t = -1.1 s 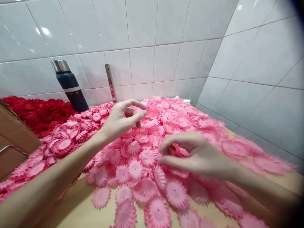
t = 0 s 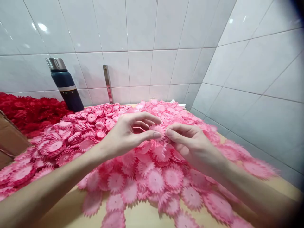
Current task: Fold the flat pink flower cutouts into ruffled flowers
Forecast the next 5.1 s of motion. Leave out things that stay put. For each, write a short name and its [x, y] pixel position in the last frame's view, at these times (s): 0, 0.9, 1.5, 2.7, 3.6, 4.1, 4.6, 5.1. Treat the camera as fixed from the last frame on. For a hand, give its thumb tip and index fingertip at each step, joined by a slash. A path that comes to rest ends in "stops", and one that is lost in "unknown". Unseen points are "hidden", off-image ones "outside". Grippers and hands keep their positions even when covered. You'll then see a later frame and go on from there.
pink serrated flower cutout stack: [160, 132] [161, 134] [161, 135] [161, 136] [159, 134] [150, 118] [141, 140] [141, 135]
left hand: [164, 134]/[162, 126] [163, 134]/[158, 139] [164, 136]/[157, 141] [162, 136]/[157, 141] [164, 139]/[159, 146] [146, 120]/[144, 129] [139, 140]/[137, 151] [144, 132]/[144, 142]
right hand: [167, 131]/[164, 134] [165, 134]/[159, 134] [165, 135]/[158, 136] [165, 136]/[159, 137] [160, 137]/[158, 141] [180, 114]/[181, 122] [171, 126]/[168, 131] [143, 143]/[141, 144]

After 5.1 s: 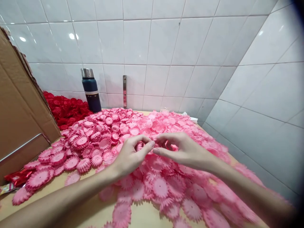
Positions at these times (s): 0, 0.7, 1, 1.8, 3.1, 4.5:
pink serrated flower cutout stack: [153, 143] [150, 132] [151, 132] [151, 133] [148, 131] [148, 131]
left hand: [157, 142]/[156, 150] [151, 132]/[149, 135] [151, 133]/[150, 136] [150, 134]/[151, 137] [147, 131]/[148, 134] [147, 132]/[149, 134]
right hand: [155, 151]/[153, 151] [152, 135]/[151, 136] [153, 136]/[151, 140] [152, 136]/[151, 139] stops

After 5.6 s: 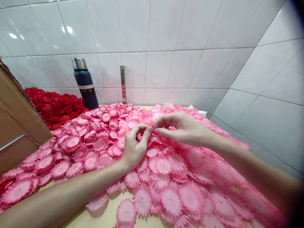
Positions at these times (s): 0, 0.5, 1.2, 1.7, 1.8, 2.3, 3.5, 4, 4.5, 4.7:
pink serrated flower cutout stack: [152, 129] [153, 128] [153, 128] [151, 129] [150, 128] [153, 130] [144, 135] [153, 128] stops
left hand: [152, 129]/[152, 132] [152, 130]/[153, 132] [153, 130]/[154, 132] [156, 131]/[153, 131] [154, 130]/[152, 135] [152, 128]/[144, 144] [164, 146]/[147, 119] [156, 137]/[152, 119] [158, 138]/[155, 121] [158, 138]/[155, 122]
right hand: [156, 131]/[154, 133] [157, 131]/[156, 129] [157, 126]/[156, 125] [156, 128]/[153, 123] [156, 128]/[152, 123] [156, 132]/[151, 133] [151, 138]/[148, 135] [156, 125]/[155, 122] [157, 129]/[155, 121] [158, 131]/[155, 123]

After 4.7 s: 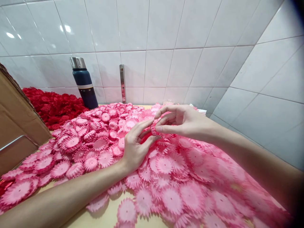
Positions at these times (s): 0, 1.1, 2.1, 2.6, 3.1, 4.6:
pink serrated flower cutout stack: [155, 129] [155, 129] [156, 128] [153, 128] [144, 128] [153, 128]
thin pink flower cutout: hidden hidden hidden [156, 121] [185, 95] hidden
left hand: [158, 137]/[155, 121] [157, 136]/[155, 124] [156, 135]/[155, 125] [155, 135]/[152, 129] [153, 131]/[148, 121] [158, 137]/[153, 124]
right hand: [158, 130]/[155, 122] [164, 128]/[157, 133] [160, 129]/[155, 125] [158, 124]/[152, 124] [182, 97]/[189, 89] [157, 136]/[150, 125]

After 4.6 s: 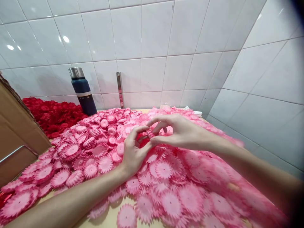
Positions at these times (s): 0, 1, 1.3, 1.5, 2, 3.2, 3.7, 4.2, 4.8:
left hand: [156, 141]/[150, 128] [155, 141]/[153, 126] [157, 142]/[154, 126] [156, 141]/[153, 126] [155, 140]/[154, 126] [154, 139]/[154, 126] [155, 139]/[153, 126] [150, 136]/[151, 129] [153, 136]/[148, 129]
right hand: [154, 140]/[147, 130] [157, 132]/[155, 125] [158, 133]/[156, 126] [159, 133]/[158, 129] [158, 135]/[157, 130] [160, 128]/[159, 129] [160, 130]/[155, 134] [158, 131]/[154, 130] [158, 129]/[151, 127]

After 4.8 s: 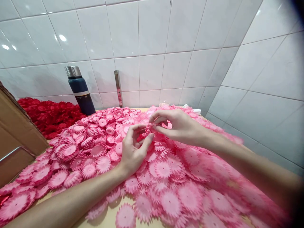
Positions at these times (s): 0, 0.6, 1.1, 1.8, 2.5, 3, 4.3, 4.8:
pink serrated flower cutout stack: [148, 130] [150, 136] [152, 134] [150, 132] [151, 130] [150, 131] [150, 132] [149, 129]
thin pink flower cutout: [151, 127] [182, 96] [159, 109] hidden hidden hidden hidden hidden
left hand: [152, 135]/[147, 128] [149, 137]/[144, 142] [149, 137]/[148, 138] [151, 137]/[151, 134] [149, 135]/[153, 131] [154, 138]/[151, 127] [155, 140]/[151, 127] [151, 135]/[146, 133]
right hand: [156, 128]/[150, 126] [177, 98]/[182, 93] [158, 112]/[163, 112] [154, 133]/[153, 132] [154, 131]/[150, 131] [153, 128]/[151, 128] [151, 133]/[150, 129] [152, 126]/[152, 129]

